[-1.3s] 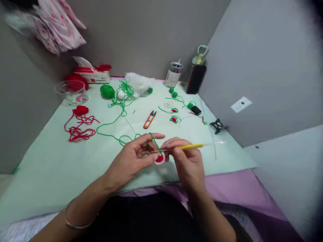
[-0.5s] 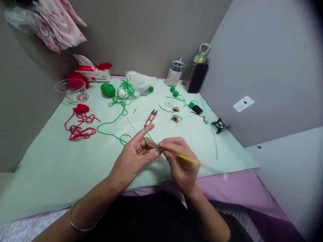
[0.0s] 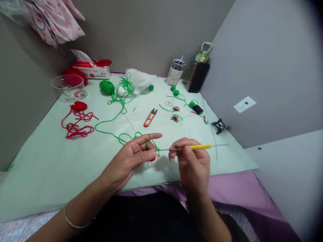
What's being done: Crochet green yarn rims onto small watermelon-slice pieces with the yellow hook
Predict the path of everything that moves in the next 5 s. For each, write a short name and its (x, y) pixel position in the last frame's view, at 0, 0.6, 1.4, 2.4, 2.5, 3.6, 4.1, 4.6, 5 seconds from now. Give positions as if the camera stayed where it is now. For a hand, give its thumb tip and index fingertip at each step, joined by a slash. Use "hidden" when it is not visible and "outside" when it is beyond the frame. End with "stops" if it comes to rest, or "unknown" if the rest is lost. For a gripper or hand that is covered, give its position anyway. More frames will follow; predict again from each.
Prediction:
yellow crochet hook: (196, 147) (189, 146) (202, 157) (202, 156) (205, 159) (196, 179) (200, 163) (193, 150) (203, 155)
red and white crochet watermelon piece: (154, 157) (156, 153) (156, 153) (164, 160) (161, 166) (162, 149) (157, 153) (160, 153) (156, 149)
left hand: (160, 150)/(162, 134) (161, 152)/(159, 131) (160, 148)/(160, 136) (166, 155)/(171, 140) (165, 155)/(170, 142) (162, 149)/(161, 134) (161, 148)/(162, 133) (162, 148)/(163, 134) (162, 144)/(164, 137)
right hand: (183, 144)/(178, 146) (174, 144)/(169, 143) (180, 152)/(172, 153) (186, 156)/(179, 156) (185, 161)/(177, 161) (170, 156)/(163, 152) (174, 154)/(169, 149) (173, 144)/(167, 143) (180, 147)/(174, 145)

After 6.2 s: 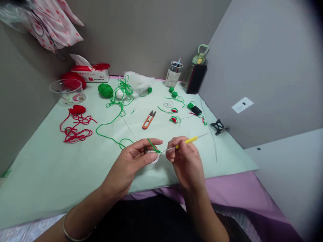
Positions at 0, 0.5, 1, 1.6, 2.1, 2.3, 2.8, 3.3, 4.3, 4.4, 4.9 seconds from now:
yellow crochet hook: (186, 143) (188, 143) (192, 147) (200, 173) (195, 145) (191, 144) (203, 161) (197, 154) (188, 169) (187, 164) (188, 142)
red and white crochet watermelon piece: (154, 157) (154, 158) (154, 158) (153, 155) (153, 156) (151, 154) (152, 154) (150, 153) (142, 153) (142, 151) (150, 162)
left hand: (160, 152)/(161, 143) (161, 154)/(162, 145) (161, 153)/(163, 145) (161, 152)/(162, 143) (161, 152)/(162, 144) (160, 151)/(159, 143) (160, 150)/(159, 142) (159, 150)/(158, 141) (154, 148)/(154, 139) (153, 147)/(153, 138) (158, 161)/(164, 148)
right hand: (180, 140)/(174, 146) (180, 141)/(173, 146) (180, 145)/(172, 150) (175, 159)/(166, 155) (185, 143)/(177, 146) (181, 141)/(173, 145) (184, 152)/(175, 151) (177, 147)/(171, 148) (162, 158)/(156, 158) (161, 158)/(158, 154) (173, 142)/(171, 148)

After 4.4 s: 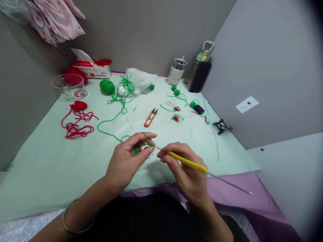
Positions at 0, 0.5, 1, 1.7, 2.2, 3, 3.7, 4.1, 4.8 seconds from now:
yellow crochet hook: (191, 163) (192, 141) (177, 143) (210, 160) (206, 155) (185, 144) (184, 149) (187, 153) (202, 153)
red and white crochet watermelon piece: (144, 149) (153, 160) (153, 159) (150, 155) (151, 156) (152, 158) (149, 153) (149, 156) (147, 153)
loose green working yarn: (126, 140) (127, 141) (126, 140) (126, 140) (126, 140) (126, 140) (116, 139) (116, 140) (119, 141)
left hand: (156, 145)/(156, 136) (160, 159)/(167, 146) (163, 157)/(164, 144) (160, 152)/(162, 138) (161, 153)/(164, 140) (164, 157)/(165, 145) (157, 152)/(155, 133) (158, 148)/(158, 138) (153, 143)/(154, 144)
right hand: (164, 157)/(161, 152) (177, 140)/(175, 147) (178, 137)/(170, 146) (189, 152)/(178, 151) (184, 152)/(173, 153) (181, 142)/(174, 150) (166, 145)/(158, 144) (166, 147)/(160, 144) (181, 147)/(175, 144)

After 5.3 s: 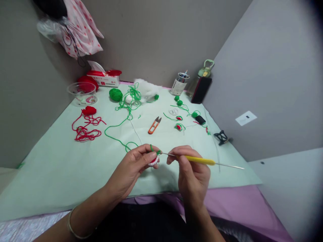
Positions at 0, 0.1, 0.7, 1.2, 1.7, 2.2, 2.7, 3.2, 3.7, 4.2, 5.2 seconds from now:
yellow crochet hook: (199, 160) (199, 160) (199, 161) (185, 165) (185, 165) (185, 164) (187, 162) (192, 152) (204, 165) (191, 194) (185, 203)
red and white crochet watermelon piece: (154, 160) (154, 160) (154, 161) (157, 163) (159, 162) (160, 165) (159, 161) stops
left hand: (161, 152)/(161, 152) (161, 152)/(160, 152) (161, 151)/(161, 154) (164, 159)/(162, 143) (163, 159)/(162, 142) (164, 162)/(162, 140) (164, 159)/(161, 142) (165, 159)/(165, 146) (163, 158)/(163, 144) (164, 158)/(162, 142) (162, 154)/(164, 142)
right hand: (180, 155)/(174, 154) (180, 155)/(174, 153) (179, 155)/(173, 155) (165, 158)/(160, 155) (163, 157)/(163, 154) (162, 158)/(164, 157) (168, 157)/(164, 154) (183, 151)/(176, 156) (182, 161)/(174, 162) (169, 169)/(161, 163) (165, 171)/(164, 166)

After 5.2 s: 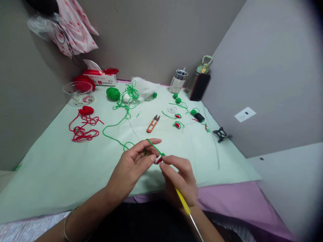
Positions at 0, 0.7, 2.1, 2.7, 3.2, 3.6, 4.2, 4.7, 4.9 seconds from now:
yellow crochet hook: (183, 202) (197, 178) (184, 161) (185, 149) (186, 155) (186, 154) (195, 149) (193, 147) (200, 147)
red and white crochet watermelon piece: (159, 160) (158, 161) (159, 159) (159, 161) (163, 164) (166, 165) (195, 162) (188, 159) (195, 159)
loose green working yarn: (126, 145) (122, 145) (126, 148) (124, 146) (125, 147) (125, 147) (114, 128) (100, 136) (101, 136)
left hand: (159, 152)/(161, 141) (162, 155)/(161, 140) (167, 161)/(163, 141) (161, 157)/(162, 141) (165, 158)/(164, 142) (164, 156)/(168, 149) (110, 120)/(113, 115) (102, 113)/(99, 115) (99, 110)/(96, 116)
right hand: (163, 170)/(161, 165) (174, 165)/(166, 159) (163, 155)/(162, 152) (168, 151)/(170, 150) (163, 156)/(166, 155) (170, 157)/(173, 156) (199, 149)/(197, 149) (191, 148)/(190, 148) (195, 147)/(194, 146)

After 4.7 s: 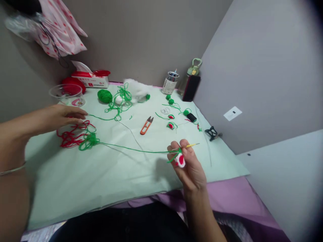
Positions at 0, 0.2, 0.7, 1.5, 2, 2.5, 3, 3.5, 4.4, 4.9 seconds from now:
yellow crochet hook: (185, 148) (191, 147) (184, 152) (192, 160) (193, 161) (194, 164) (192, 171) (188, 185) (184, 159) (188, 168)
red and white crochet watermelon piece: (181, 160) (187, 160) (171, 167) (166, 166) (165, 165) (165, 164) (162, 164) (162, 164) (157, 161) (156, 158)
loose green working yarn: (91, 141) (92, 141) (88, 142) (93, 142) (97, 142) (100, 141) (99, 142) stops
left hand: (93, 117)/(89, 119) (89, 114)/(86, 120) (146, 137)/(156, 129) (159, 149)/(166, 135) (164, 155)/(165, 138) (165, 158)/(165, 140) (163, 158)/(162, 144) (162, 157)/(160, 146) (157, 154)/(154, 139) (158, 158)/(155, 138)
right hand: (182, 149)/(182, 148) (186, 148)/(186, 147) (174, 154)/(177, 155) (171, 158)/(175, 158) (169, 157)/(175, 158) (168, 157)/(173, 157) (165, 158)/(167, 157) (166, 160)/(164, 160) (167, 157)/(164, 155) (168, 159)/(163, 157)

